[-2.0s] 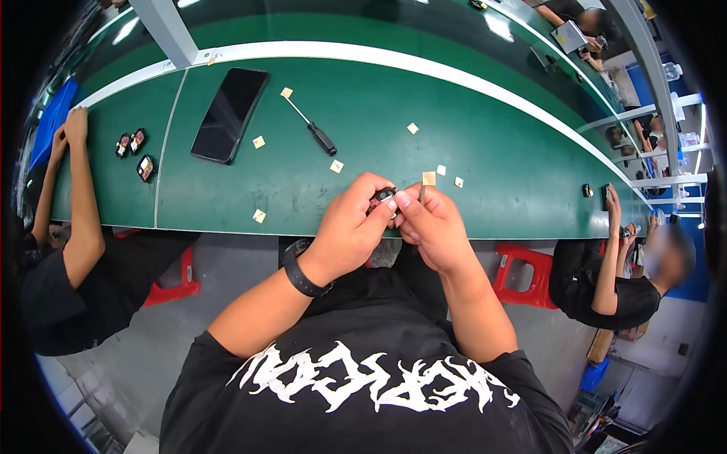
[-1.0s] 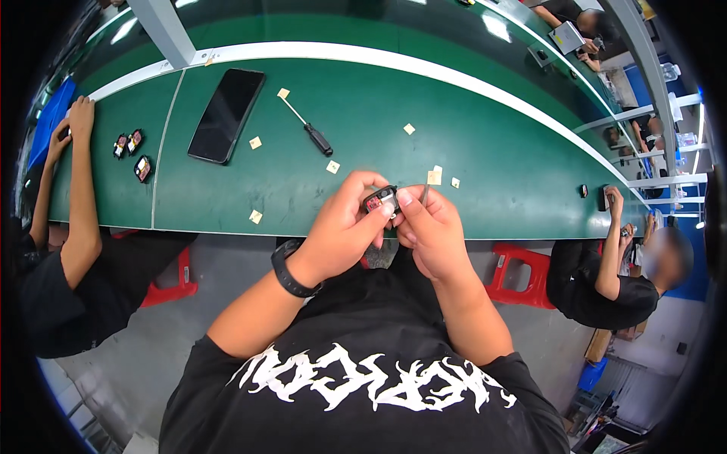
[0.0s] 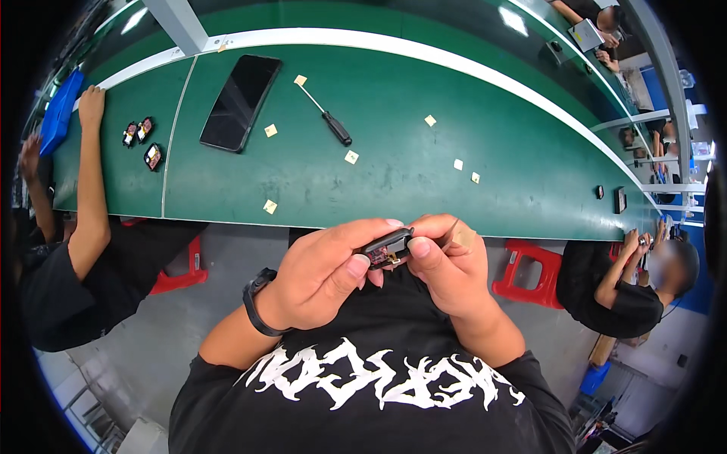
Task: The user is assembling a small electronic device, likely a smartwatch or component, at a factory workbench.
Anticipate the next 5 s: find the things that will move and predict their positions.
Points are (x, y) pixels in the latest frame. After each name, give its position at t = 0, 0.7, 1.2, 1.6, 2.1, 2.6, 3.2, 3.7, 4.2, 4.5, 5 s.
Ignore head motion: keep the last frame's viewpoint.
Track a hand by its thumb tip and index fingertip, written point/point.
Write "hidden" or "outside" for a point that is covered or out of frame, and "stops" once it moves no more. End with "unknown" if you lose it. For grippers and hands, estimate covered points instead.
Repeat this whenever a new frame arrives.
open black smartwatch case with red circuit board: (385, 249) (380, 241) (386, 262) (389, 269) (379, 291) (380, 293) (381, 288) (386, 285) (385, 282) (384, 286) (381, 292)
metal tweezers: (445, 241) (464, 239) (428, 289) (414, 293) (403, 316) (402, 319) (401, 315) (402, 318) (401, 315) (401, 319) (398, 324)
small yellow backing paper square: (461, 235) (385, 195) stops
left hand: (361, 261)/(390, 223) (352, 234)/(384, 216) (359, 259)/(386, 235) (363, 269)/(391, 245) (352, 285)/(383, 261) (350, 289)/(378, 261) (357, 283)/(383, 256) (354, 279)/(383, 252) (357, 273)/(383, 247) (356, 276)/(383, 253) (355, 279)/(380, 260)
right hand: (422, 247)/(406, 240) (447, 246)/(461, 247) (448, 288)/(446, 274) (437, 295)/(438, 285) (428, 318)/(425, 303) (424, 319)/(422, 305) (424, 320)/(422, 301) (424, 322)/(418, 304) (421, 319)/(416, 302) (420, 319)/(416, 303) (421, 323)/(416, 312)

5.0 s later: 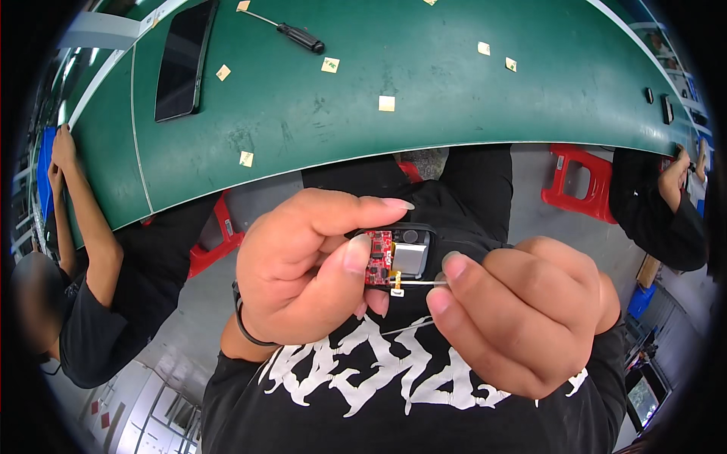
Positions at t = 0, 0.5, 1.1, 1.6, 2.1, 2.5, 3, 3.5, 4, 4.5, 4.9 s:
open black smartwatch case with red circuit board: (394, 257) (383, 262) (377, 230) (393, 258) (397, 256) (400, 265) (398, 275) (396, 277) (393, 278) (393, 265) (398, 261)
metal tweezers: (426, 301) (418, 292) (459, 257) (436, 296) (447, 290) (437, 302) (432, 311) (432, 315) (427, 313) (447, 292) (438, 292)
left hand: (352, 244)/(386, 206) (390, 279)/(403, 239) (364, 251)/(392, 182) (359, 281)/(405, 196) (350, 272)/(413, 199) (350, 281)/(421, 213) (354, 290)/(418, 229) (343, 289)/(419, 226) (346, 295)/(416, 236) (342, 278)/(417, 224) (349, 275)/(414, 216)
right hand: (461, 291)/(450, 286) (461, 288)/(448, 276) (488, 266)/(497, 235) (464, 306)/(460, 282) (483, 295)/(478, 274) (468, 295)/(455, 290) (461, 300)/(452, 298) (463, 294)/(450, 298) (462, 307)/(452, 301) (477, 292)/(470, 281) (471, 289)/(463, 278)

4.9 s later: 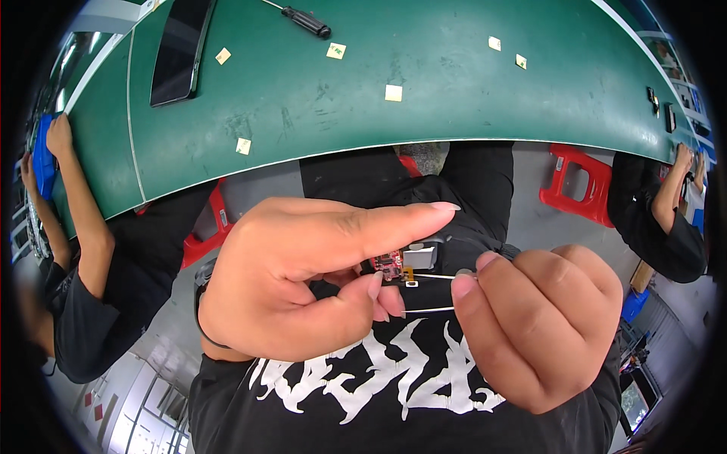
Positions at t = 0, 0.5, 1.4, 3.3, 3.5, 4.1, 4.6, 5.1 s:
open black smartwatch case with red circuit board: (403, 259) (401, 261) (117, 185) (107, 168) stops
open black smartwatch case with red circuit board: hidden hidden hidden (427, 147) (404, 102) (419, 111) (415, 114) (407, 107)
metal tweezers: (445, 293) (437, 301) hidden hidden (496, 114) (450, 112) (437, 122) (463, 138)
small yellow backing paper square: hidden hidden hidden hidden hidden hidden (413, 117) (433, 125)
left hand: (351, 272)/(424, 212) (367, 287)/(415, 214) (117, 192)/(112, 171) (431, 156)/(440, 112) (407, 113)/(416, 78) (406, 123)/(424, 80) (403, 119)/(423, 86) (406, 112)/(423, 87)
right hand: (478, 290)/(474, 279) (461, 296)/(458, 285) (626, 114)/(631, 114) (458, 168)/(467, 119) (498, 129)/(507, 121) (472, 129)/(473, 113) (456, 145)/(460, 125) (439, 146)/(445, 111)

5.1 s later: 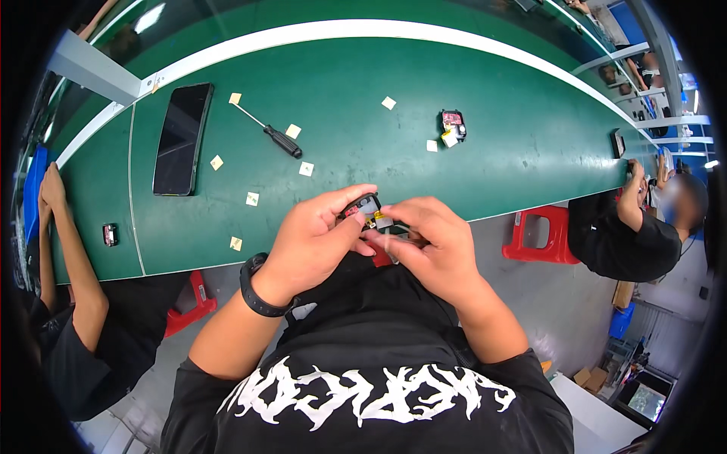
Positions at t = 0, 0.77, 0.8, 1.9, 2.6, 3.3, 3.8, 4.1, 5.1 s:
open black smartwatch case with red circuit board: (362, 211) (354, 222) (355, 222) (354, 229) (358, 230) (346, 342) (345, 337) (343, 306) (598, 176)
metal tweezers: (407, 232) (392, 223) (393, 222) (412, 200) (416, 204) (460, 289) (436, 255) (468, 242) (584, 208)
small yellow backing paper square: (383, 224) (408, 235) (412, 234) (405, 178) (411, 187) (495, 313) (427, 261) (456, 241) (580, 212)
left hand: (361, 216)/(375, 192) (367, 222)/(380, 204) (366, 221)/(380, 204) (357, 227)/(378, 201) (355, 218)/(368, 186) (342, 306)/(379, 261) (344, 296)/(380, 242) (351, 285)/(365, 227) (421, 185)/(431, 127)
right hand: (389, 239)/(392, 212) (389, 225)/(390, 220) (388, 227)/(390, 221) (372, 214)/(389, 213) (381, 207)/(375, 207) (393, 290)/(400, 274) (408, 273)/(418, 248) (423, 247)/(470, 253) (591, 181)/(585, 181)

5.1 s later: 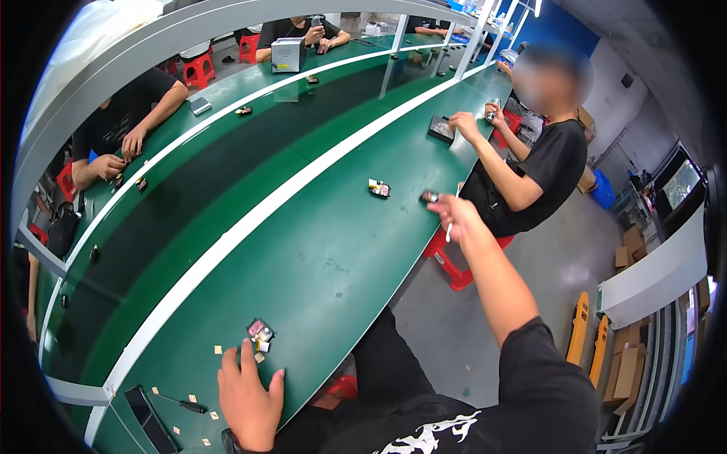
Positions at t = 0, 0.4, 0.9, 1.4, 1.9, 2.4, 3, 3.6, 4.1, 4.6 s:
open black smartwatch case with red circuit board: (429, 199) (433, 150) (433, 150) hidden hidden hidden hidden hidden hidden hidden
open black smartwatch case with red circuit board: (260, 333) (265, 335) (263, 328) (261, 363) (269, 399) (258, 398) stops
metal tweezers: (450, 226) hidden hidden hidden (282, 377) (272, 396) (270, 394) (281, 382) (281, 382) (279, 395)
small yellow backing paper square: (449, 234) (408, 266) (331, 320) stops
small yellow backing paper square: hidden hidden hidden hidden (275, 398) (264, 395) (258, 392) (263, 370) (263, 370) (258, 389)
left hand: (274, 381)/(244, 348) (270, 350)/(253, 323) (267, 334)/(250, 317) (250, 361)/(254, 351) (273, 405)/(263, 383) (262, 402)/(250, 391) (256, 398)/(246, 384) (253, 398)/(249, 383) (254, 399)/(250, 389) (258, 401)/(254, 393)
right hand: (435, 200)/(431, 204) (386, 240)/(384, 238) (331, 311)/(363, 321) (285, 375)/(284, 366) (286, 390)/(284, 389) (286, 401)/(283, 397) (282, 400)/(279, 393) (270, 396)/(272, 392) (269, 396)/(270, 391) (267, 399)/(263, 392)

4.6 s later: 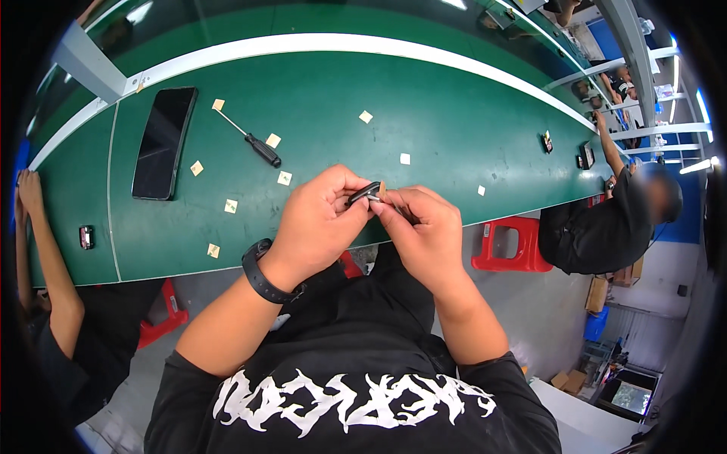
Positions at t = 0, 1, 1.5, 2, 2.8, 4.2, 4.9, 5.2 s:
open black smartwatch case with red circuit board: (363, 194) (377, 239) (386, 298) (373, 283) (91, 242) (95, 206) stops
open black smartwatch case with red circuit board: (546, 143) (546, 143) (546, 143) (546, 143) (546, 143) (329, 209) (346, 231) (349, 230)
metal tweezers: (402, 211) (422, 229) (433, 294) (511, 209) (543, 167) (414, 220) (372, 238) (368, 235)
small yellow backing paper square: (382, 190) (426, 208) (445, 282) (417, 260) hidden (374, 221) hidden hidden
left hand: (365, 201)/(370, 190) (373, 260)/(380, 230) (363, 316)/(393, 274) (353, 303)/(386, 257) (93, 238)/(91, 227) (340, 222)/(338, 196) (352, 247)/(348, 222) (356, 241)/(345, 220)
right hand: (382, 206)/(382, 196) (387, 235)/(397, 239) (398, 307)/(401, 293) (376, 291)/(386, 283) (530, 161)/(548, 165) (392, 217)/(420, 226) (396, 255)/(402, 252) (383, 249)/(396, 250)

